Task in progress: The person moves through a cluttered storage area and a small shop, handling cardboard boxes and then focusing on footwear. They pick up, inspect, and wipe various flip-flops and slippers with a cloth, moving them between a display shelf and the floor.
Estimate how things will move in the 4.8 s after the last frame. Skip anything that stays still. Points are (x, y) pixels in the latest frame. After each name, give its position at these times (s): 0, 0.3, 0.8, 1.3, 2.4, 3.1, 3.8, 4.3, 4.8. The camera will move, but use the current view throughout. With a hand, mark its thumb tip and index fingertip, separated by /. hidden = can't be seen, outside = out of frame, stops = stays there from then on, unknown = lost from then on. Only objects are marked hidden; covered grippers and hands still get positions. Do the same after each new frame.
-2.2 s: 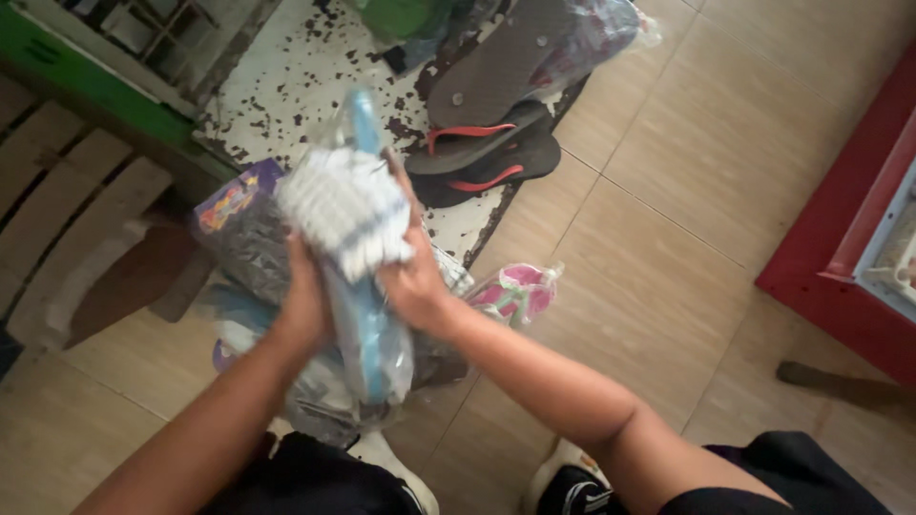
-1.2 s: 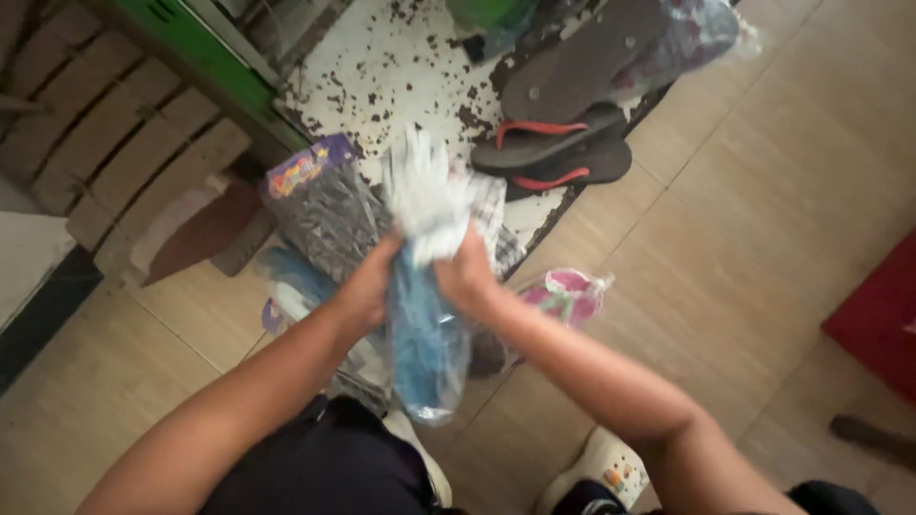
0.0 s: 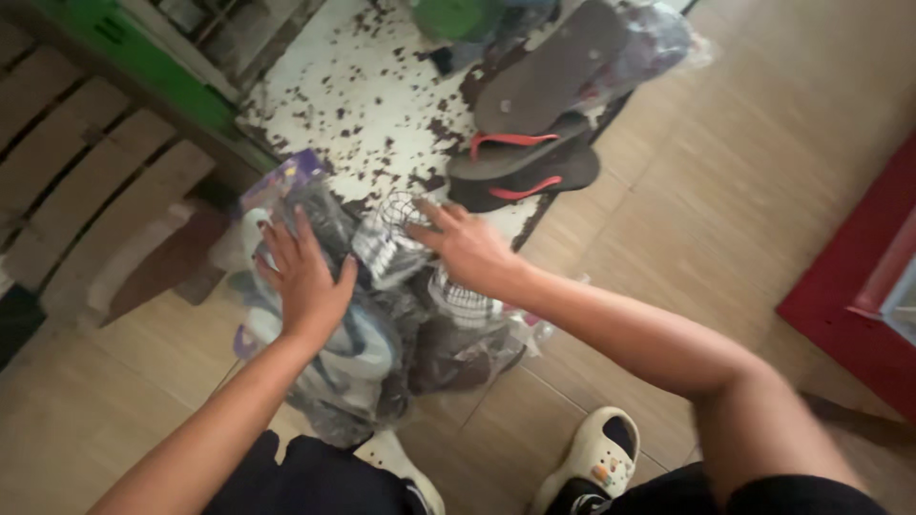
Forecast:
light blue and white flip-flops in plastic bag: (323, 303) (316, 297) (306, 285) stops
white checkered cloth: (415, 255) (456, 304) (459, 293) (501, 318) stops
dark blue and teal flip-flops in plastic: hidden outside outside outside outside (369, 199) (383, 207) stops
lime green flip-flops in plastic bag: hidden hidden hidden hidden hidden outside outside outside (431, 6)
left hand: (354, 261)/(297, 210) (380, 259)/(350, 205) (427, 216)/(420, 202) (420, 142)/(413, 112) (457, 185)/(443, 166) (354, 208)/(326, 206) (365, 225)/(331, 226) (360, 227)/(305, 214) (372, 212)/(325, 195)
right hand: (455, 262)/(422, 243) (519, 323)/(506, 315) (527, 314)/(504, 304) (514, 108)/(535, 99) outside (455, 257)/(439, 212) (457, 172)/(460, 124) outside outside

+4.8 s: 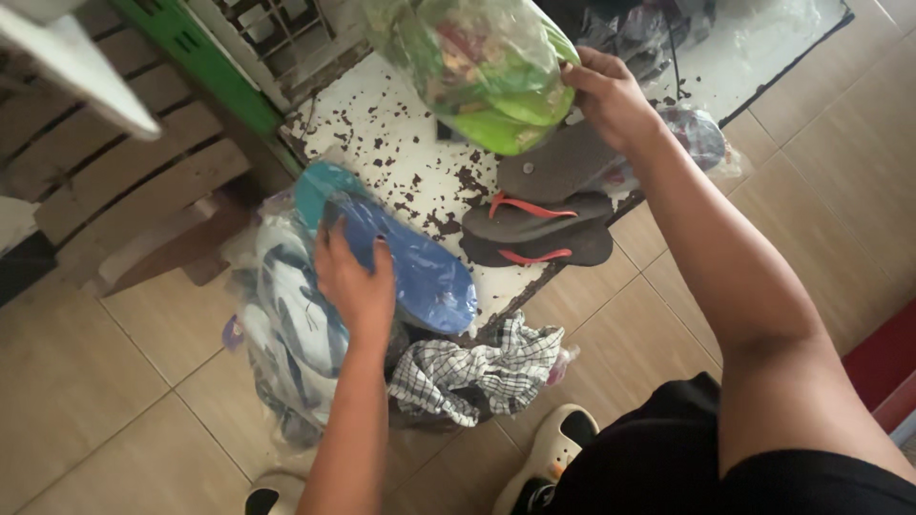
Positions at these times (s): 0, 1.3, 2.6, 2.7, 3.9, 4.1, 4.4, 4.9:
white checkered cloth: (477, 372) (477, 372) (477, 372) (477, 372) (520, 395) (536, 337) (439, 219) (478, 274)
dark blue and teal flip-flops in plastic: (389, 250) (412, 344) stops
lime green flip-flops in plastic bag: (479, 72) (372, 231) (406, 332) (406, 332) (408, 323) (411, 259) (476, 246) (389, 210)
green flip-flops in plastic bag: hidden (401, 74) (581, 267) (592, 301) (538, 360) stops
left hand: (379, 243)/(338, 218) (309, 254)/(273, 234) (332, 240)/(312, 235) (334, 239)/(313, 232) (419, 315)/(397, 271) (428, 248)/(399, 206) (426, 210)/(422, 185) (330, 193)/(333, 176)
right hand: (564, 68)/(547, 56) (425, 136)/(457, 76) (652, 285)/(628, 213) (663, 316)/(630, 253) (574, 389)/(563, 380) (611, 279)/(582, 258) (441, 259)/(445, 177) (539, 271)/(526, 260)

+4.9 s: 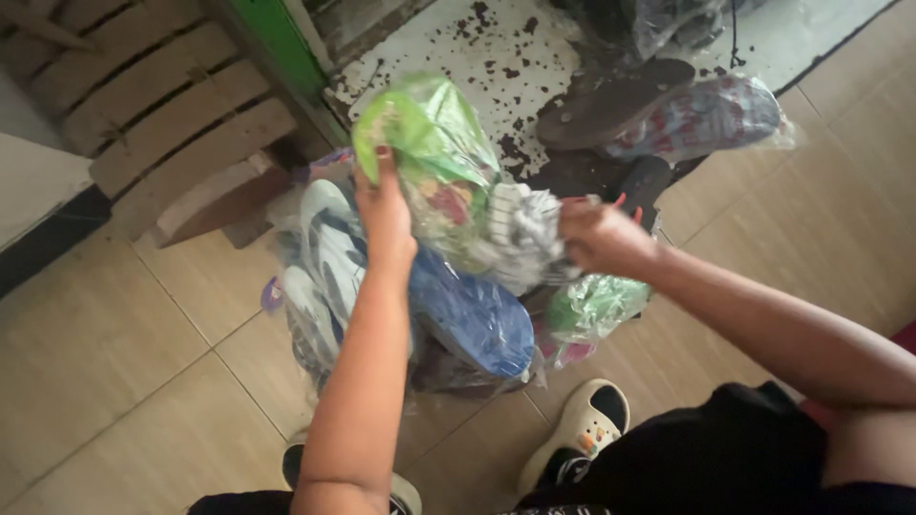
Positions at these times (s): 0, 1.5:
white checkered cloth: (524, 236) (520, 340)
lime green flip-flops in plastic bag: (437, 169) (625, 226)
left hand: (380, 148)/(379, 135) (490, 220)/(466, 196)
right hand: (580, 239)/(567, 227) (623, 208)/(626, 182)

